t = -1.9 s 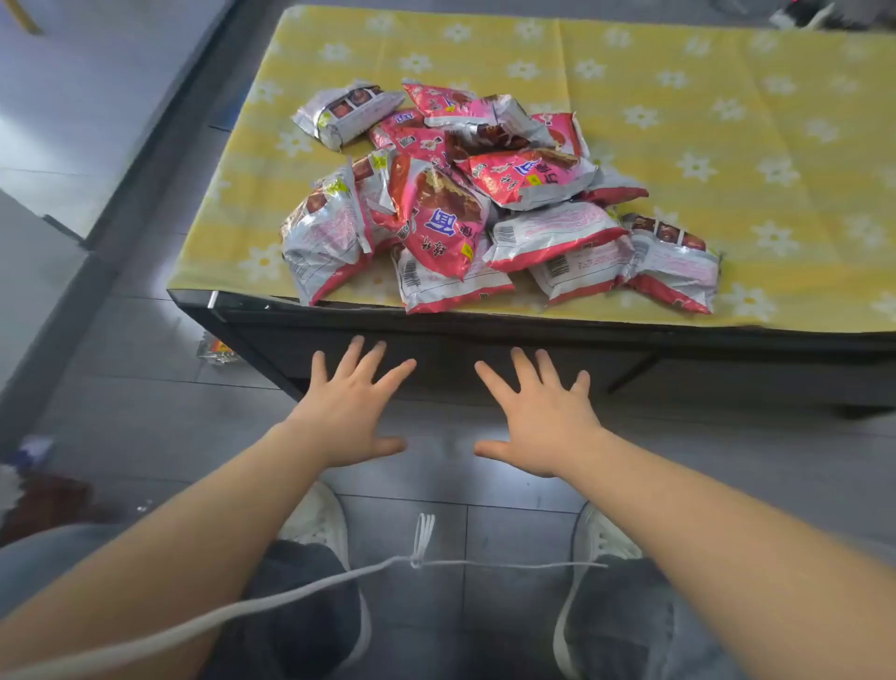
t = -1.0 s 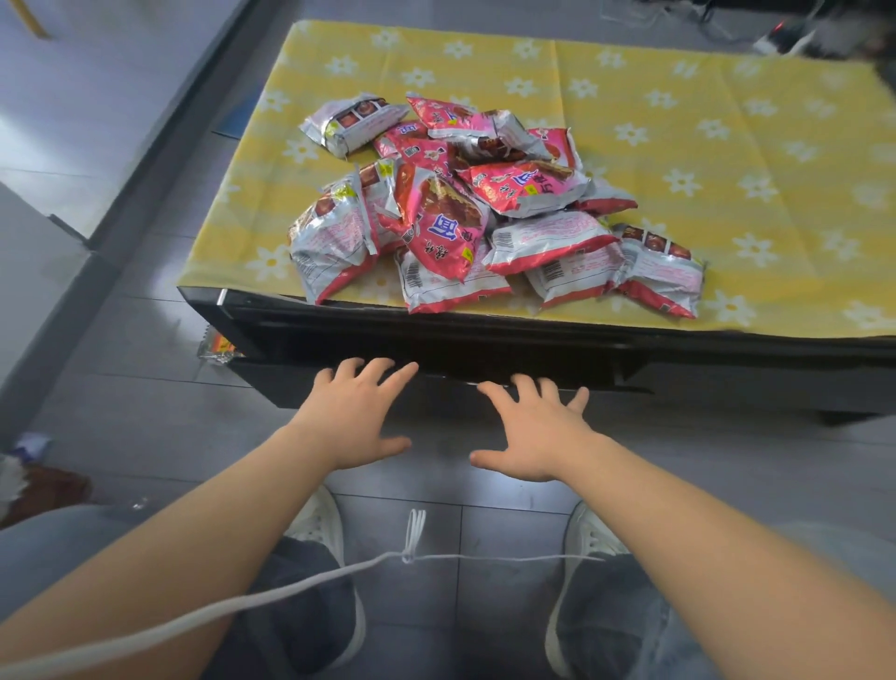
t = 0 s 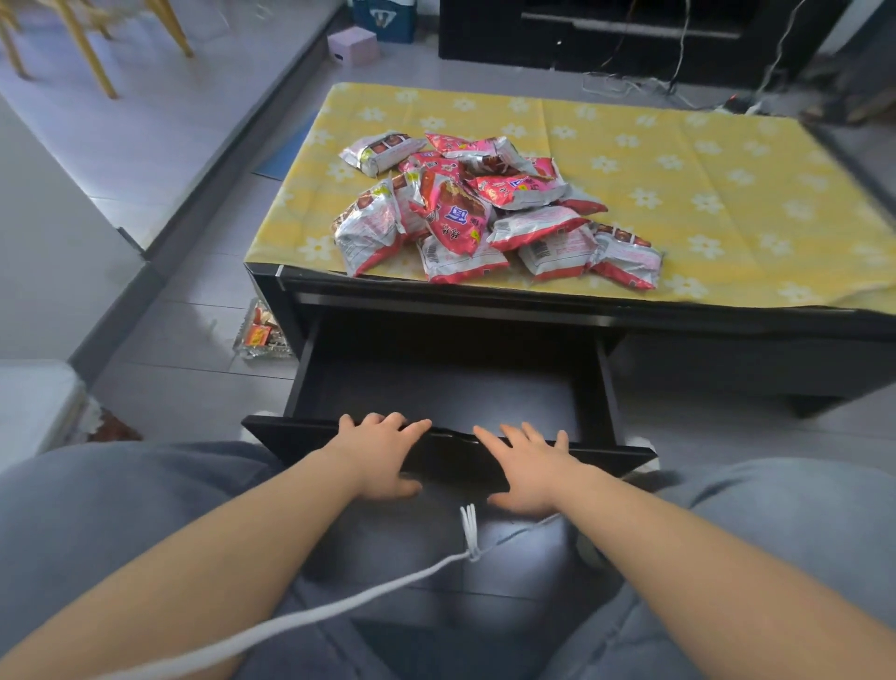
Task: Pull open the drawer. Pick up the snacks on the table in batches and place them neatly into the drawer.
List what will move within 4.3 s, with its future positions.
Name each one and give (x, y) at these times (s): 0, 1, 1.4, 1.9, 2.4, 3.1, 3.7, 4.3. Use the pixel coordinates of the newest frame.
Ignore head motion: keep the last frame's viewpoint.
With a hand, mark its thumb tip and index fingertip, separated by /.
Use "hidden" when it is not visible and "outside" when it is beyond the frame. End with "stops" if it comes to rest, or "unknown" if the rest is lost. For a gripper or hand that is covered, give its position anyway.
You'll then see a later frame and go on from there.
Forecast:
black wooden drawer: (451, 400) (454, 436) (455, 440) (455, 426) stops
pink snack packet: (458, 215) (458, 215) (458, 215) (458, 215) (458, 215) (456, 217) (443, 220) (413, 287)
pink snack packet: (535, 226) (535, 226) (535, 226) (535, 226) (535, 226) (524, 232) (527, 210) (468, 271)
left hand: (420, 486)/(427, 416) (422, 560)/(420, 513) (430, 550)/(422, 512) (426, 448)/(418, 401) (438, 358)/(436, 312) (444, 203)/(409, 183) (434, 187)/(424, 197) (388, 226)/(407, 241)
right hand: (486, 496)/(478, 422) (477, 577)/(453, 498) (479, 575)/(456, 501) (464, 462)/(467, 397) (466, 354)/(471, 295) (548, 253)/(528, 214) (556, 193)/(543, 209) (493, 240)/(476, 242)

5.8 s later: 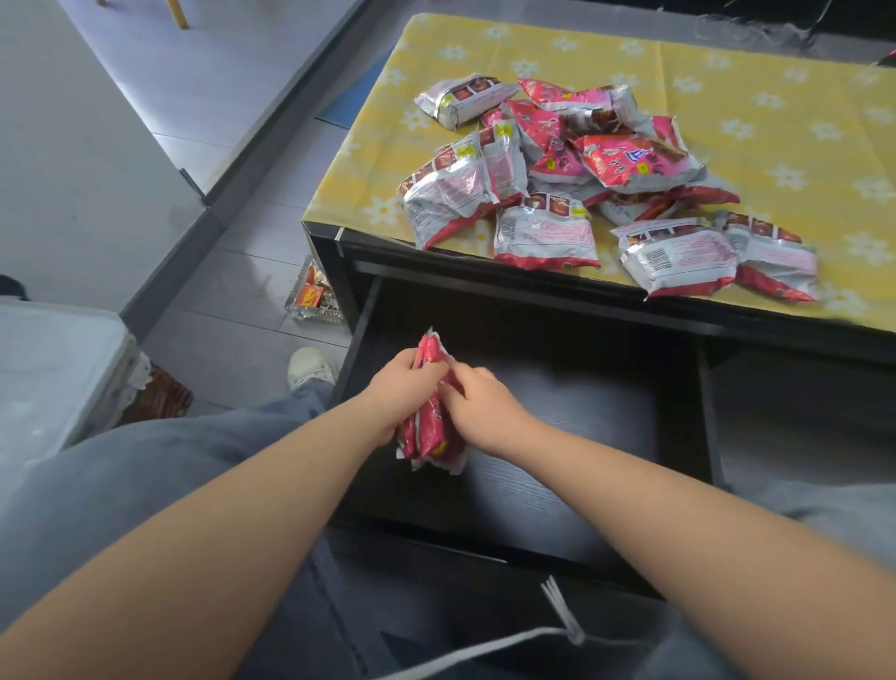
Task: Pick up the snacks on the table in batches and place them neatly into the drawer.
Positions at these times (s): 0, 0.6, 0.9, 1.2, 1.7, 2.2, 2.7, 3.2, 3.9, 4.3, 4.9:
pink snack packet: (414, 402) (402, 476) (346, 466) (328, 474) (329, 481) (338, 475) (348, 467) (360, 459) stops
pink snack packet: (438, 407) (435, 478) (385, 467) (355, 465) (356, 468) (372, 466) stops
pink snack packet: (546, 233) (546, 233) (546, 233) (546, 233) (546, 233) (546, 233) (546, 233) (559, 236) (548, 221) (490, 280) (466, 370)
pink snack packet: (676, 257) (676, 257) (676, 257) (676, 257) (676, 257) (676, 257) (676, 257) (670, 251) (651, 259) (589, 325) (508, 381)
left hand: (446, 362)/(446, 360) (443, 418)/(429, 432) (393, 403)/(371, 411) (377, 404)/(361, 402) (383, 402)/(368, 390) (441, 382)/(435, 343) (535, 290)/(546, 235) (547, 270)/(576, 214) (528, 204)/(543, 207) (468, 236)/(492, 239) (468, 329)/(480, 338)
right hand: (438, 375)/(433, 358) (436, 465)/(429, 426) (392, 478)/(394, 416) (350, 480)/(360, 427) (337, 477)/(353, 437) (465, 399)/(477, 333) (630, 312)/(631, 238) (649, 286)/(651, 228) (688, 219)/(654, 234) (595, 339)/(577, 314) (521, 387)/(488, 362)

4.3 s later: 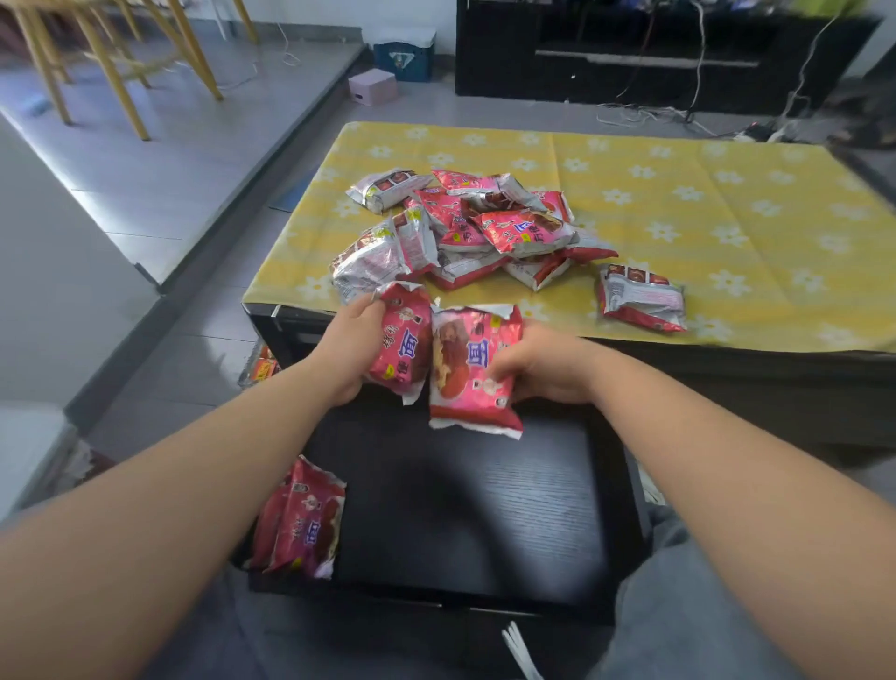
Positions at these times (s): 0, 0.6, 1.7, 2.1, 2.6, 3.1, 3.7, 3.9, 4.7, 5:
pink snack packet: (400, 339) (388, 422) (360, 495) (341, 537) (311, 546) (311, 544) (319, 524) stops
pink snack packet: (475, 369) (421, 426) (392, 493) (372, 535) (340, 537) (344, 533) stops
pink snack packet: (524, 231) (524, 231) (524, 231) (524, 231) (524, 231) (524, 231) (524, 231) (524, 231) (508, 239) (502, 233)
left hand: (379, 303)/(400, 304) (389, 384)/(402, 391) (385, 428)/(402, 459) (365, 464)/(355, 486) (350, 473)/(331, 471) (352, 463)/(332, 458) (391, 389)/(390, 354) (398, 340)/(393, 296) (392, 267)/(366, 227) (358, 240)/(364, 244)
right hand: (488, 381)/(473, 361) (439, 432)/(407, 412) (377, 528)/(391, 424) (371, 553)/(375, 456) (324, 575)/(345, 478) (352, 546)/(357, 465) (454, 398)/(445, 340) (492, 328)/(483, 272) (519, 278)/(516, 226) (508, 248)/(516, 225)

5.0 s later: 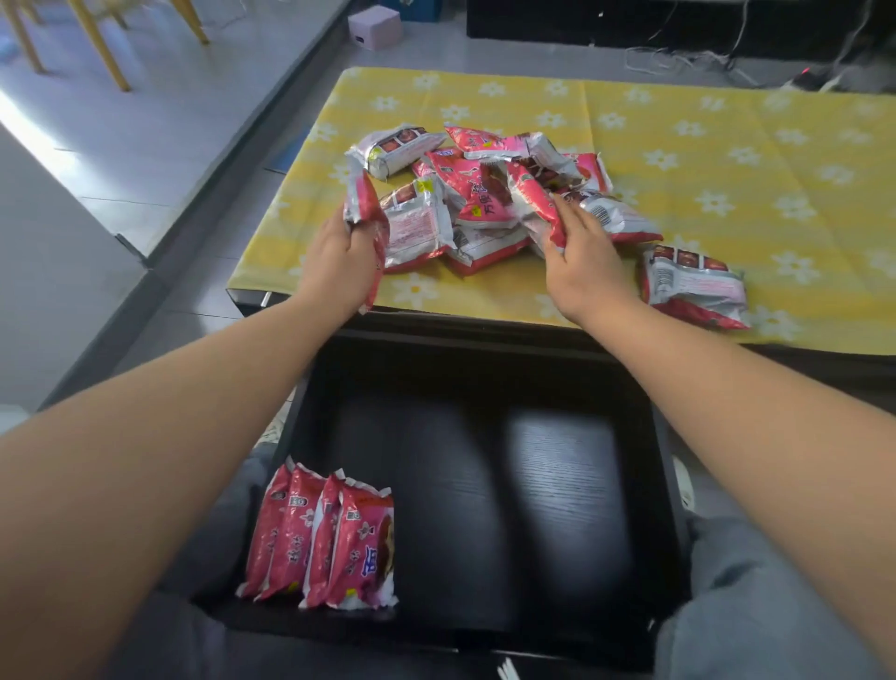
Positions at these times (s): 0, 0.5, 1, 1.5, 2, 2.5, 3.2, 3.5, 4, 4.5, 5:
pink snack packet: (367, 236) (367, 321) (365, 419) (409, 490) (398, 553) (382, 559) (384, 550) stops
pink snack packet: (536, 208) (468, 284) (406, 398) (442, 483) (426, 550) (410, 549) (420, 553) stops
pink snack packet: (414, 224) (414, 224) (414, 224) (414, 224) (414, 224) (414, 224) (414, 224) (414, 224) (414, 224) (432, 218) (428, 262)
pink snack packet: (696, 287) (696, 287) (696, 287) (696, 287) (696, 287) (696, 287) (696, 287) (696, 287) (696, 287) (664, 285) (567, 294)
left hand: (361, 217)/(368, 221) (339, 272)/(368, 279) (390, 370)/(399, 386) (407, 447)/(417, 455) (410, 514)/(398, 504) (397, 494)/(390, 453) (427, 440)/(429, 379) (451, 365)/(446, 308) (432, 283)/(405, 199) (414, 257)/(420, 222) (376, 244)/(383, 253)
right hand: (544, 228)/(554, 197) (490, 283)/(482, 249) (421, 401)/(409, 375) (430, 535)/(418, 448) (410, 596)/(405, 493) (389, 610)/(405, 478) (477, 458)/(464, 371) (531, 365)/(527, 299) (606, 299)/(664, 232) (625, 302)/(628, 270) (590, 261)/(571, 273)

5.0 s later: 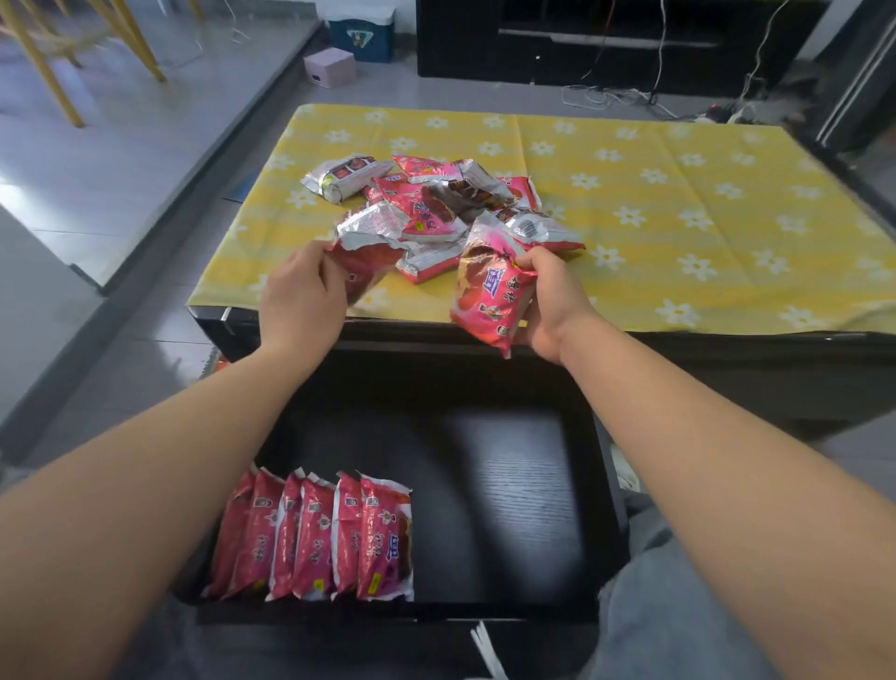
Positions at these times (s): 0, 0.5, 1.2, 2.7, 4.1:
pink snack packet: (363, 264) (342, 344) (381, 438) (394, 538) (402, 530)
pink snack packet: (493, 292) (426, 346) (407, 444) (416, 532) (426, 536)
left hand: (322, 255)/(330, 263) (297, 315)/(319, 331) (368, 402)/(390, 414) (383, 461)/(369, 495) (386, 493)/(361, 496)
right hand: (509, 262)/(495, 273) (425, 358)/(434, 327) (412, 442)/(396, 431) (381, 565)/(424, 466) (377, 538)/(421, 483)

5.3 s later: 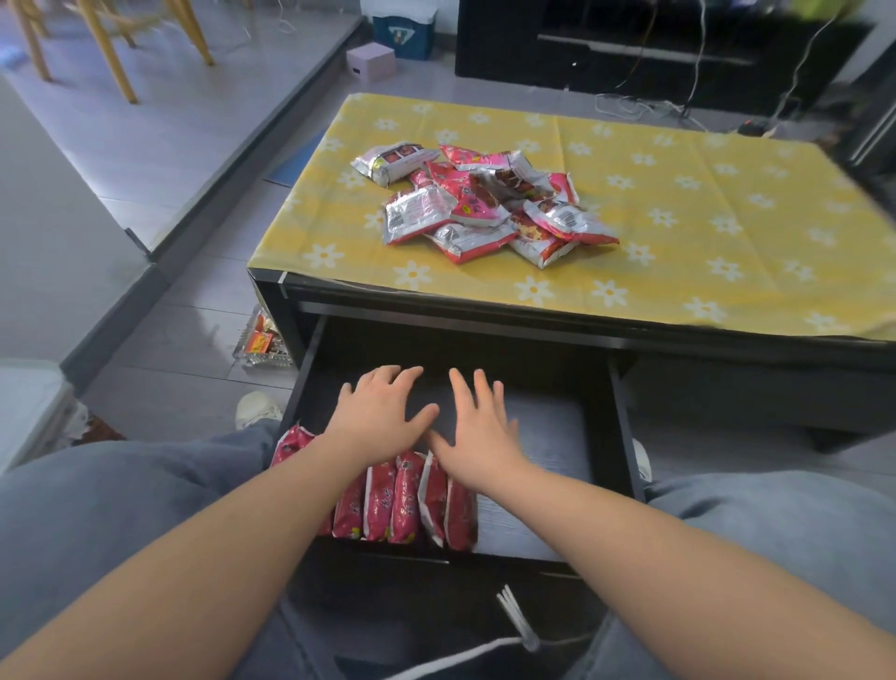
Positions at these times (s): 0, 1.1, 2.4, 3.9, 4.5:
pink snack packet: (468, 196) (471, 192) (447, 240) (403, 362) (394, 352)
pink snack packet: (570, 222) (567, 218) (522, 234) (438, 374) (430, 360)
left hand: (434, 400)/(419, 359) (459, 176)/(429, 185) (438, 248)/(445, 238) (397, 345)/(417, 353) (389, 325)/(419, 341)
right hand: (427, 427)/(456, 364) (546, 243)/(572, 198) (584, 189)/(561, 195) (451, 352)/(445, 317) (443, 325)/(441, 311)

